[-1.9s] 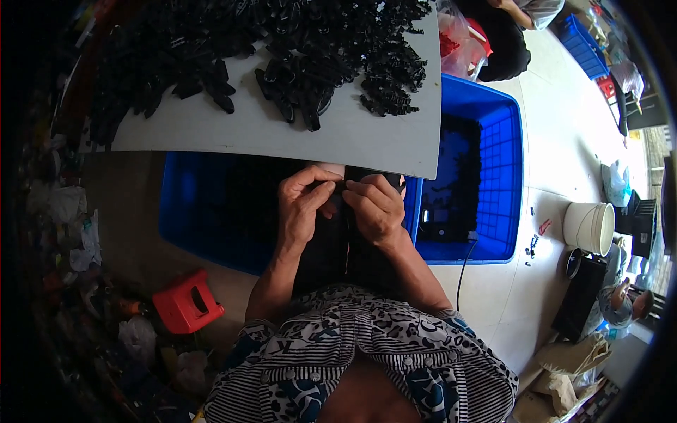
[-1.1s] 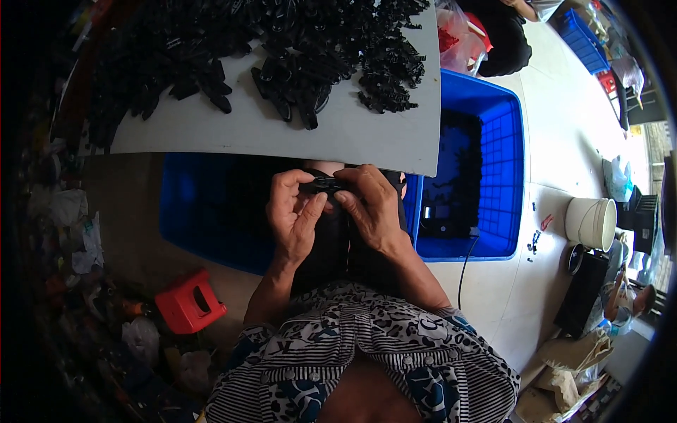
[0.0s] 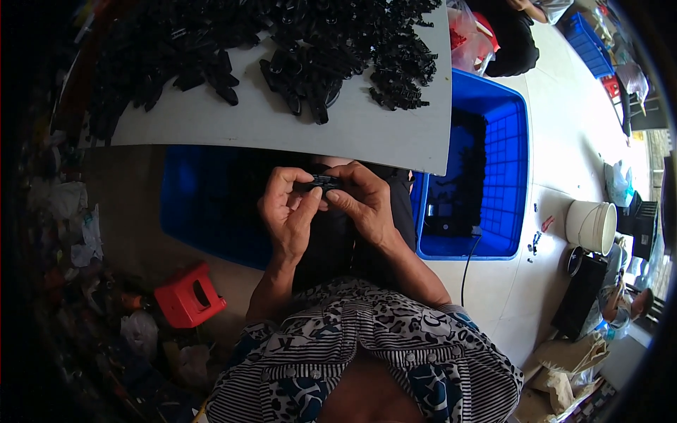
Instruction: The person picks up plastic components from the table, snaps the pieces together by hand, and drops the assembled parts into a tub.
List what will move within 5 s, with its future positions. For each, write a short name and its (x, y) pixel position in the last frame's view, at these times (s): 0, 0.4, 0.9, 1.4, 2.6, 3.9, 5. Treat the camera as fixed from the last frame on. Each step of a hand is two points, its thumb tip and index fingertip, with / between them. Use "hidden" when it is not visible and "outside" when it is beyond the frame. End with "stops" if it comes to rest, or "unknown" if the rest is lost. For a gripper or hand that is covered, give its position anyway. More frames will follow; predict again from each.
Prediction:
black oval plastic shell: (318, 108) (318, 108) (318, 108) (318, 108) (308, 112) (345, 168) (336, 182)
small black plastic insert: hidden hidden hidden hidden (370, 106) (362, 166) hidden
left hand: (317, 189)/(309, 179) (324, 192)/(317, 185) (311, 186)/(315, 177) (324, 179)/(319, 175) (308, 132)/(299, 108) (319, 165)/(338, 154) (337, 181)/(337, 178)
right hand: (328, 196)/(329, 175) (332, 195)/(337, 181) (332, 193)/(333, 182) (331, 192)/(336, 178) (371, 114)/(374, 104) (365, 174)/(368, 165) (351, 192)/(354, 180)

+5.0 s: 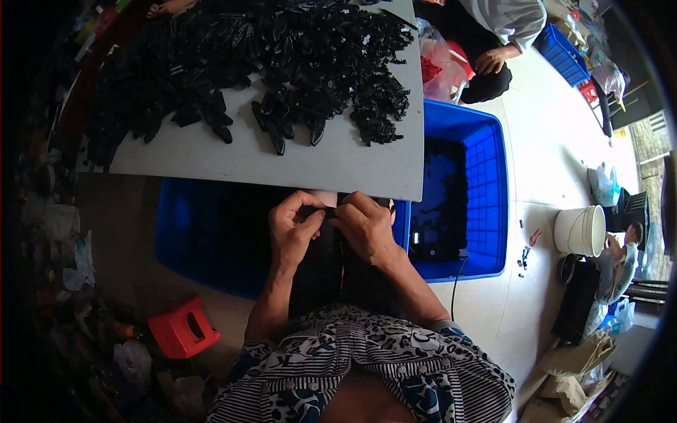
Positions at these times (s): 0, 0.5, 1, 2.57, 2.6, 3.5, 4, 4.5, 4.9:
black oval plastic shell: hidden hidden hidden (311, 136) (309, 137) (327, 188) (327, 188) (330, 195) (324, 206)
small black plastic insert: hidden hidden hidden (366, 152) (367, 153) (344, 186) (350, 191) (338, 195) hidden
left hand: (322, 212)/(322, 210) (315, 227)/(310, 218) (263, 221)/(262, 212) (311, 135)/(307, 129) (311, 135)/(308, 130) (313, 179)/(324, 180) (310, 183)/(320, 184) (325, 208)/(328, 179) (326, 220)/(328, 199)
right hand: (335, 222)/(338, 211) (325, 234)/(329, 219) (343, 191)/(343, 180) (369, 162)/(371, 151) (370, 163)/(373, 152) (350, 190)/(350, 185) (358, 195)/(359, 193) (344, 199)/(348, 195) (334, 215)/(340, 209)

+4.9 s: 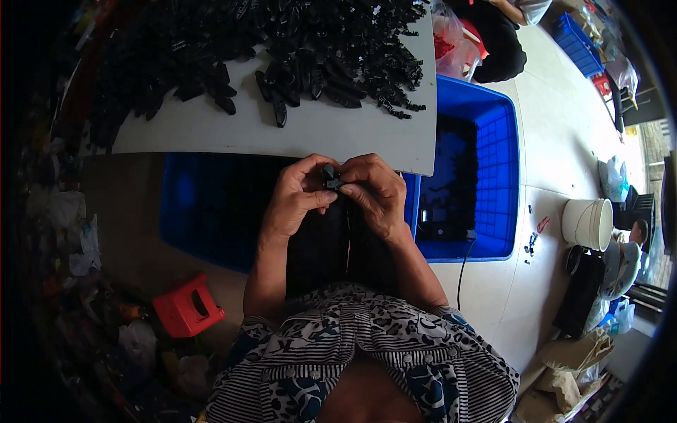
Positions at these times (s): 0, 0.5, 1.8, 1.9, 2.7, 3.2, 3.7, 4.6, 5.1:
black oval plastic shell: hidden hidden hidden hidden (353, 119) (351, 134) (349, 150) (332, 177) (292, 194)
small black plastic insert: hidden hidden (400, 115) (399, 114) (391, 138) (378, 142) (373, 153) hidden hidden
left hand: (333, 193)/(335, 171) (334, 189)/(335, 176) (272, 176)/(269, 160) (294, 149)/(297, 128) (349, 128)/(342, 125) (347, 140)/(338, 132) (345, 152)/(346, 142) (338, 175)/(340, 170) (291, 191)/(290, 185)
right hand: (342, 188)/(348, 181) (344, 188)/(351, 179) (403, 131)/(405, 117) (404, 124)/(408, 115) (403, 134)/(396, 131) (391, 143)/(387, 139) (374, 157)/(376, 152) (349, 181)/(354, 165) (337, 177)/(339, 162)

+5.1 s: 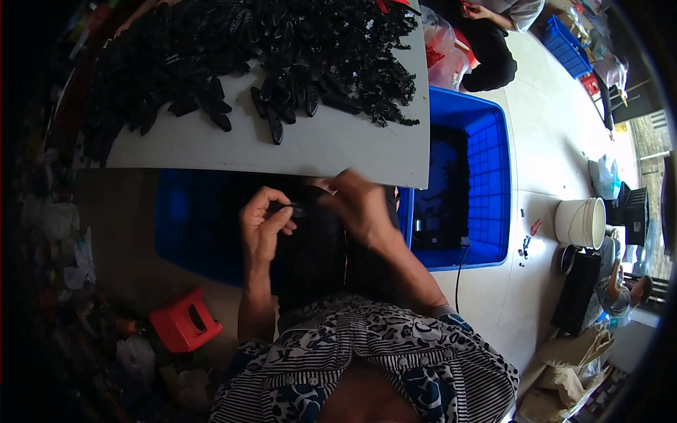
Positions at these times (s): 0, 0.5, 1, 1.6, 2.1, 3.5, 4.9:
black oval plastic shell: (275, 127) (281, 122) (285, 145) (334, 173) (331, 185) (283, 207) hidden
small black plastic insert: hidden (379, 118) (375, 144) (348, 177) (342, 184) hidden hidden
left hand: (289, 208)/(288, 202) (285, 127)/(273, 107) (284, 151)/(281, 138) (331, 179)/(336, 163) (336, 191)/(343, 176) (278, 206)/(280, 197) (253, 112)/(249, 106)
right hand: (334, 193)/(336, 178) (386, 127)/(390, 115) (377, 152)/(380, 145) (352, 184)/(362, 182) (354, 192)/(355, 189) (372, 173)/(373, 158) (368, 166)/(366, 159)

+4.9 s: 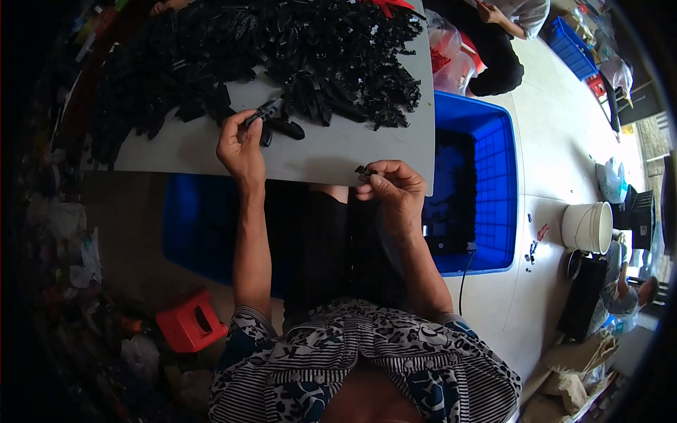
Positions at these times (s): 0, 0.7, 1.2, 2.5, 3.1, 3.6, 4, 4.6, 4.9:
black oval plastic shell: (263, 112) (331, 173) (337, 179) (337, 199) (317, 217) hidden hidden hidden hidden
black oval plastic shell: (287, 129) (287, 129) (287, 129) (287, 129) (287, 129) (287, 129) (294, 133) (320, 154) (336, 174)
small black plastic insert: hidden hidden hidden hidden hidden hidden (393, 129) (400, 154) (399, 164)
left hand: (259, 119)/(255, 114) (312, 161)/(323, 156) (315, 169)/(332, 168) (339, 198)/(344, 192) (313, 219)/(313, 215) (261, 184)/(262, 166) (293, 142)/(295, 127) (322, 157)/(320, 147) (333, 170)/(340, 160)
right hand: (373, 173)/(371, 166) (379, 174)/(371, 177) (365, 182)/(368, 180) (353, 205)/(358, 198) (327, 226)/(333, 212) (400, 133)/(396, 119) (395, 137)/(398, 129) (411, 158)/(405, 144) (412, 168)/(405, 156)

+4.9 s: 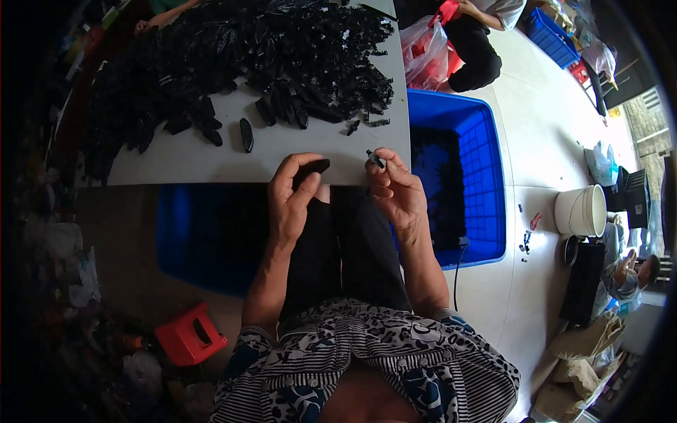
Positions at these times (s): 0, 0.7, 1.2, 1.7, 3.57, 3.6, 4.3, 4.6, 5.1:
black oval plastic shell: (311, 170) (317, 187) (311, 195) (300, 207) hidden hidden hidden hidden hidden
small black plastic insert: (376, 160) (344, 184) (326, 192) hidden hidden hidden hidden hidden hidden
black oval plastic shell: (246, 135) (246, 135) (246, 135) (246, 135) (303, 196) (304, 196) (304, 201) (301, 206) (281, 230)
small black plastic insert: (353, 127) (353, 127) (353, 127) (353, 127) (324, 191) (323, 193) hidden hidden hidden
left hand: (311, 169)/(317, 159) (323, 194)/(320, 179) (319, 197)/(322, 187) (305, 209)/(302, 205) (323, 201)/(310, 183) (323, 202)/(312, 186) (313, 198)/(314, 195) (309, 205)/(308, 204) (280, 224)/(283, 221)
right hand: (388, 162)/(380, 151) (347, 187)/(350, 181) (330, 198)/(336, 191) (320, 210)/(322, 201) (333, 192)/(337, 190) (332, 194)/(336, 191) (327, 205)/(330, 197) (319, 211)/(323, 198) (323, 209)/(322, 196)

